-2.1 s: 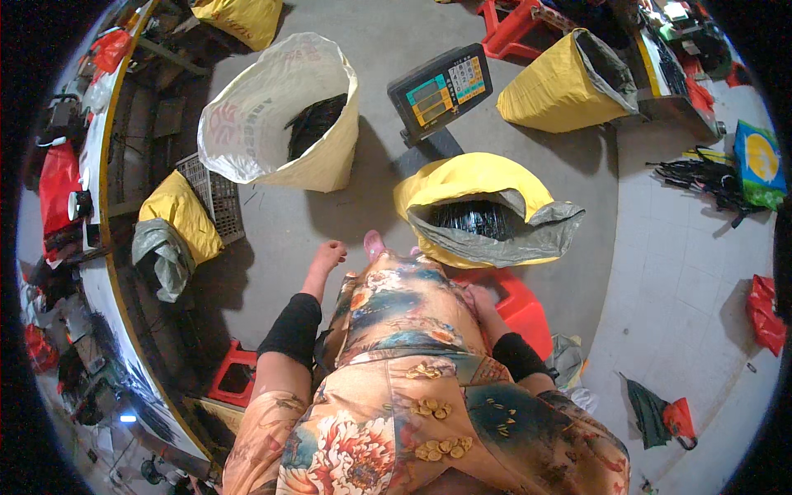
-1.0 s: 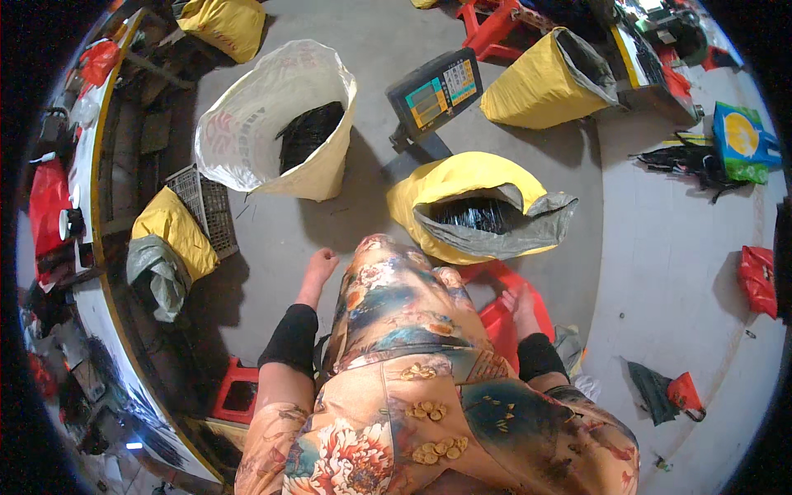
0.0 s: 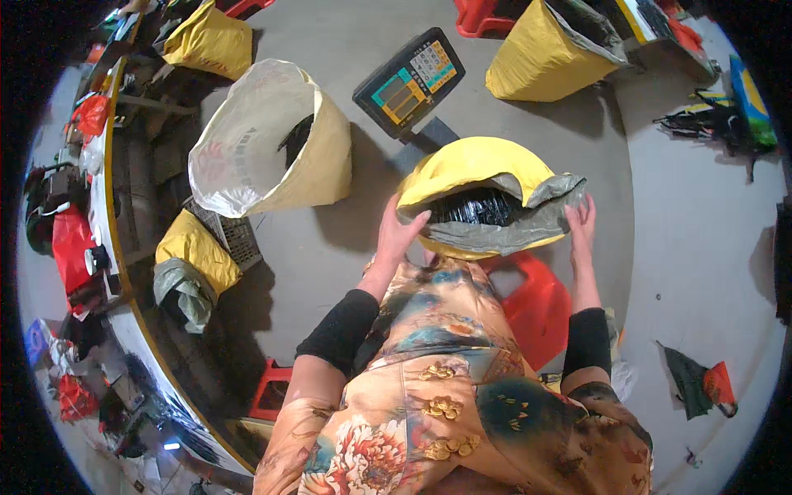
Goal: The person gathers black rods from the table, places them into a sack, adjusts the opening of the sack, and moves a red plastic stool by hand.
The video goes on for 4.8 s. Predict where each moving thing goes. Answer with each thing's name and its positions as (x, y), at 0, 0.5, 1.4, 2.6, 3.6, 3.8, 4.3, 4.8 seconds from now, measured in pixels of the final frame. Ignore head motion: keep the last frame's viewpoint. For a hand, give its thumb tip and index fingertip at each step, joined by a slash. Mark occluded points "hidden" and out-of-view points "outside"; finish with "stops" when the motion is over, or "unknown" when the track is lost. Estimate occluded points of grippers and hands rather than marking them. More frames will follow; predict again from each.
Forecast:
left hand: (424, 218)/(401, 197) (401, 212)/(392, 209) (359, 211)/(361, 218) (347, 258)/(346, 263) (332, 255)/(334, 261) (334, 250)/(336, 255) (330, 261)/(333, 266) (332, 259)/(333, 263)
right hand: (572, 209)/(589, 197) (574, 209)/(580, 205) (608, 245)/(596, 243) (507, 277)/(505, 283) (491, 278)/(497, 279) (494, 272)/(500, 272) (517, 263)/(522, 263) (481, 270)/(485, 273)

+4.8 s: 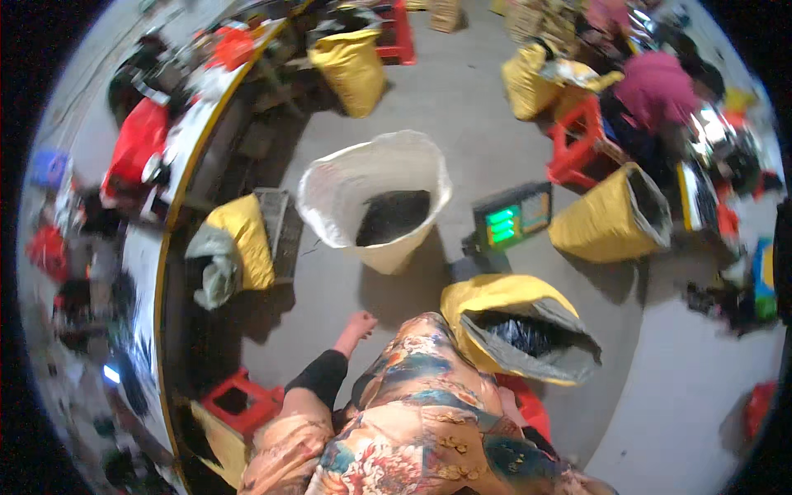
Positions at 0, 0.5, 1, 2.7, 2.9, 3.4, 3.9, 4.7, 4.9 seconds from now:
yellow woven sack with grey lining holding black rods: (516, 329) (516, 329) (516, 329) (516, 329) (523, 331) (513, 325) (514, 326) (487, 338) (478, 337)
left hand: (376, 321)/(374, 325) (377, 319)/(375, 322) (381, 321)/(378, 323) (446, 330)/(437, 301) (475, 312)/(460, 295) (451, 292)/(458, 285) (460, 303)/(464, 299) (425, 342)/(425, 343) (413, 351)/(416, 352)
right hand: (491, 383)/(492, 387) (486, 394)/(485, 396) (480, 403)/(481, 403) (561, 401)/(553, 401) (586, 380)/(587, 380) (585, 366)/(586, 361) (591, 357)/(586, 347) (567, 362)/(558, 353) (560, 356)/(552, 350)

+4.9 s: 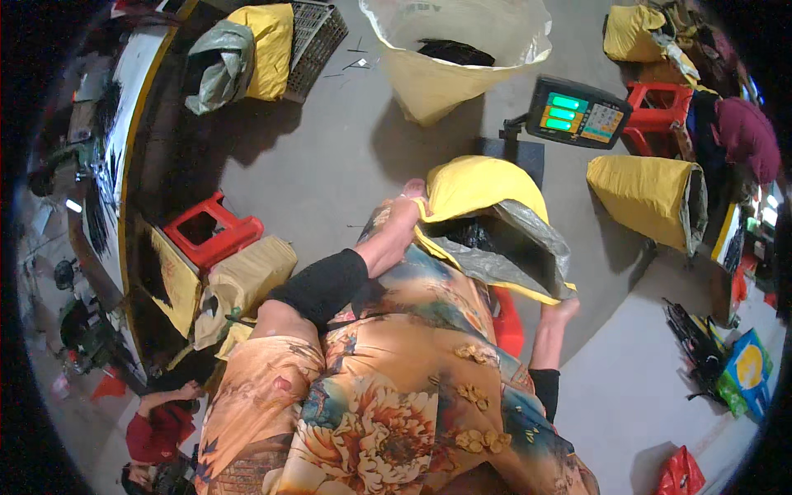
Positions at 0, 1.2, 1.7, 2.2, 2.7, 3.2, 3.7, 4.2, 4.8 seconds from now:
yellow woven sack with grey lining holding black rods: (493, 224) (474, 226) (443, 202) (427, 170) (438, 171) (439, 171) (437, 170) (429, 168) (394, 161)
left hand: (423, 207)/(426, 209) (405, 219)/(405, 218) (373, 210)/(379, 205) (361, 193)/(368, 188) (367, 190)/(373, 192) (370, 203)/(374, 202) (378, 202)/(382, 202) (361, 186)/(366, 187) (341, 116)/(344, 124)
right hand: (571, 287)/(566, 276) (562, 275)/(558, 269) (532, 251)/(528, 242) (516, 172)/(508, 167) (528, 179)/(520, 172) (518, 188)/(510, 182) (512, 183)/(505, 180) (507, 185)/(500, 182) (449, 230)/(446, 220)

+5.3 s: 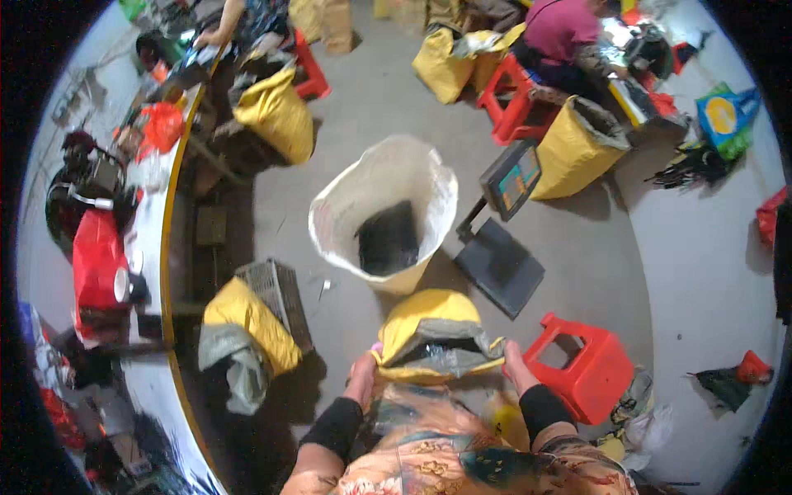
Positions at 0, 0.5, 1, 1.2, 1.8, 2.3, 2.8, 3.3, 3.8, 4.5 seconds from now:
yellow woven sack with grey lining holding black rods: (433, 337) (425, 337) (381, 342) (380, 338) (387, 348) (385, 347) (385, 347) (379, 341) (346, 336) (361, 346)
left hand: (378, 349)/(386, 352) (365, 356)/(367, 355) (316, 352)/(322, 352) (320, 350)/(329, 348) (329, 354)/(334, 355) (329, 358)/(335, 355) (328, 357)/(334, 360) (317, 349)/(327, 352) (293, 336)/(297, 337) (288, 357)/(288, 356)
right hand: (504, 343)/(495, 344) (493, 338)/(486, 336) (452, 342)/(444, 344) (457, 342)/(450, 342) (467, 353)/(460, 350) (465, 353)/(458, 350) (464, 354)/(457, 351) (458, 352)/(453, 348) (423, 354)/(416, 353) (433, 376)/(435, 368)

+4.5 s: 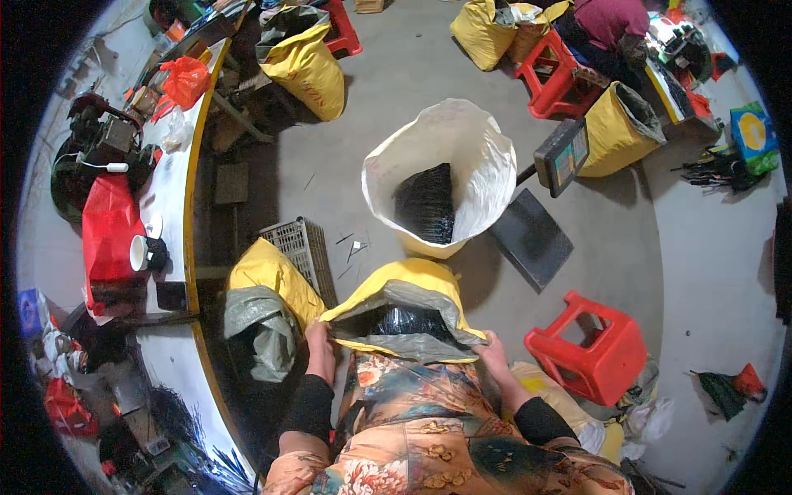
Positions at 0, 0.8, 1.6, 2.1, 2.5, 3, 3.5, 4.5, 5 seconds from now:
yellow woven sack with grey lining holding black rods: (405, 312) (400, 317) (408, 322) (408, 327) (411, 321) (404, 328) (406, 323) (418, 320) (412, 319)
left hand: (326, 322)/(326, 321) (314, 323)/(312, 318) (319, 331)/(318, 327) (362, 342)/(360, 334) (320, 328)/(319, 319) unknown
right hand: (476, 346)/(477, 338) (506, 345)/(510, 342) (510, 339)/(510, 331) (497, 360)/(495, 356) (472, 370)/(472, 367) (451, 374)/(456, 369) (447, 369)/(453, 363) (465, 357)/(470, 356) (467, 360)/(468, 360)

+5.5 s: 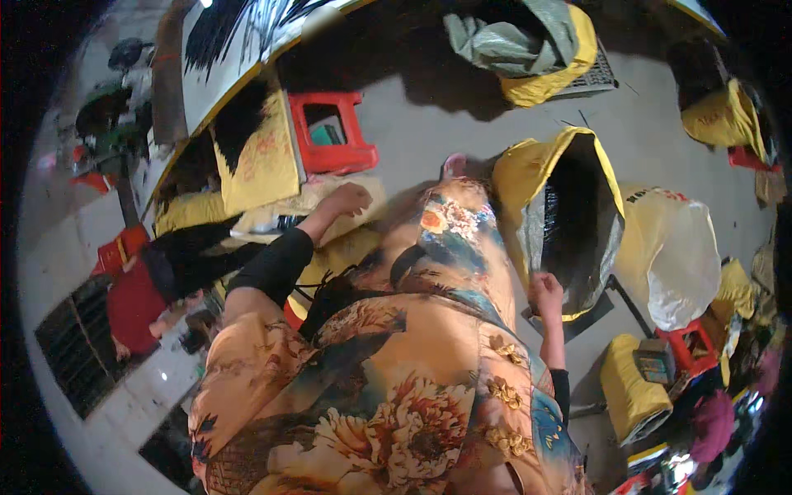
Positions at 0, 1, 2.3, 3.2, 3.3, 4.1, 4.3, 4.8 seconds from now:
yellow woven sack with grey lining holding black rods: (559, 220) (552, 227) (549, 167) (578, 199) (579, 200) (568, 175) (576, 184) (571, 188)
left hand: (371, 200)/(369, 202) (552, 165)/(546, 132) (476, 115)/(477, 116) (540, 121)/(542, 123) (546, 122)/(548, 124) (560, 97)/(563, 99) (572, 105)/(575, 106) (557, 114)/(555, 113)
right hand: (537, 279)/(536, 278) (558, 315)/(569, 315) (587, 241)/(585, 231) (583, 282)/(581, 281) (581, 282)/(580, 282) (564, 252)/(567, 248) (571, 262)/(577, 256) (557, 274)/(557, 269)

